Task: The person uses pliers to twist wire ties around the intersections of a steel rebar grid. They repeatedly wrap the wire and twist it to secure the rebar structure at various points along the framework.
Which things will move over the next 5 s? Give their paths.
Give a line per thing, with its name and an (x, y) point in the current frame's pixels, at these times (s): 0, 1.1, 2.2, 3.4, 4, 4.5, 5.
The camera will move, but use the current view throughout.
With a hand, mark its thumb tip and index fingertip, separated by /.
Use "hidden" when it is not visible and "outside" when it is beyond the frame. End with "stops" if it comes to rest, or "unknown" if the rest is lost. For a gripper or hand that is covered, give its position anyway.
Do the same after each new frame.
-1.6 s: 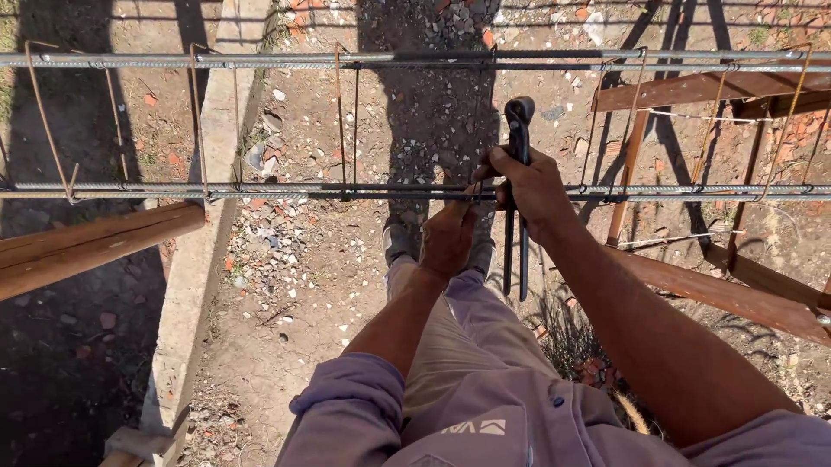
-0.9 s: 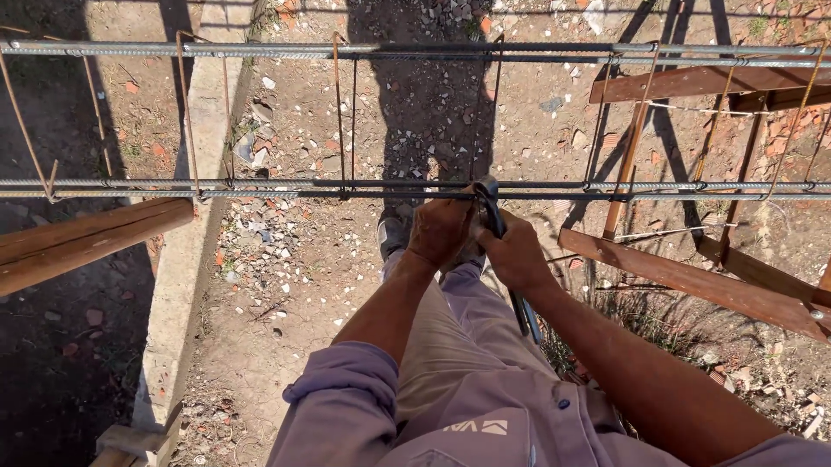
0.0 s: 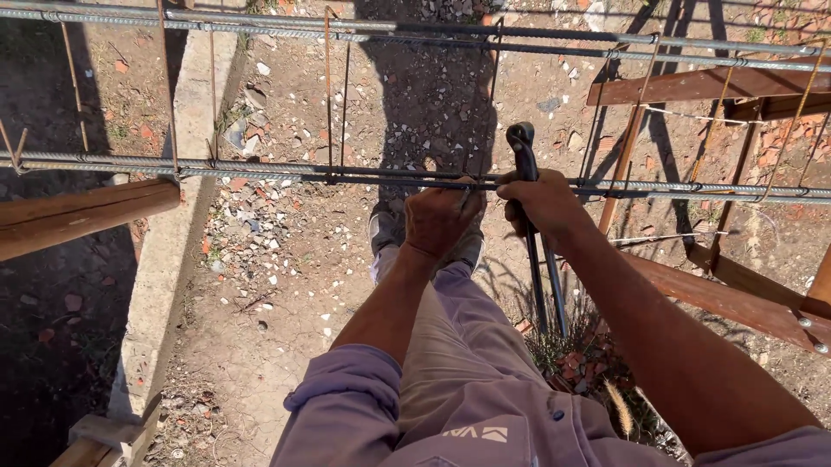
long black steel pliers: (535, 223) (516, 220) (502, 242) (522, 211) (544, 195) (489, 229) (532, 225)
coiled bundle of tie wire: (467, 197) (468, 182) (449, 242) (524, 147) (549, 169) (527, 191) (507, 211)
left hand: (480, 187)/(471, 188) (471, 185)/(457, 208) (446, 228)/(479, 217) (492, 150)/(497, 143) (470, 48)/(462, 57) (421, 198)/(421, 206) (485, 205)/(490, 198)
right hand: (500, 191)/(500, 184) (488, 192)/(484, 164) (475, 206)/(476, 205) (486, 210)/(475, 187) (482, 185)/(481, 178) (476, 168)/(491, 185) (501, 155)/(514, 153)

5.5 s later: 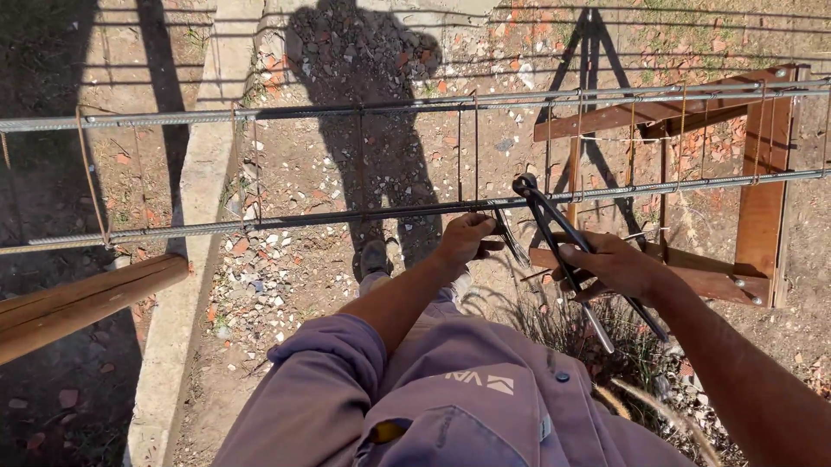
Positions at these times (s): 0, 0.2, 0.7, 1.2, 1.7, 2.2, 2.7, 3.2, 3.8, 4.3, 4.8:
long black steel pliers: (578, 256) (581, 256) (593, 230) (586, 212) (577, 215) (577, 220) (554, 252) (544, 273) (554, 245) (552, 255) (552, 258)
coiled bundle of tie wire: (510, 237) (510, 239) (511, 246) (509, 251) (509, 252) (510, 252) (499, 262) (488, 252) (529, 265) hidden hidden
left hand: (495, 223)/(495, 222) (494, 223)/(494, 223) (494, 223)/(497, 223) (503, 223)/(500, 228) (503, 222)/(500, 230) (501, 221)/(498, 228) (503, 237)/(501, 260) (493, 301)/(480, 236) (516, 238)/(530, 232) (535, 261)/(554, 225) (530, 255)/(532, 254)
right hand: (557, 251)/(555, 245) (555, 255)/(559, 244) (568, 239)/(560, 209) (561, 224)/(551, 186) (561, 221)/(544, 188) (583, 221)/(585, 209) (563, 275)/(580, 290) (544, 300)/(576, 317) (585, 276)/(600, 257) (587, 306)/(598, 302) (576, 314)/(591, 287)

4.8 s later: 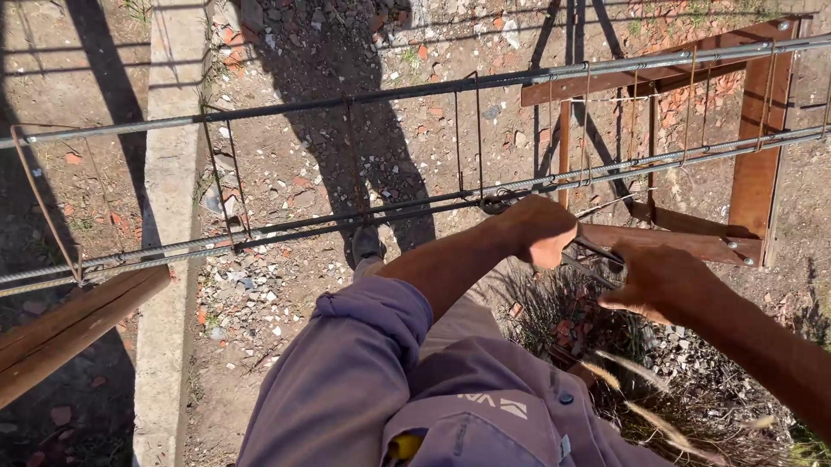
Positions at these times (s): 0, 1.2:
long black steel pliers: (575, 249) (562, 296)
left hand: (550, 247)/(553, 244) (527, 295)/(537, 274)
right hand: (605, 308)/(617, 277) (576, 334)/(576, 353)

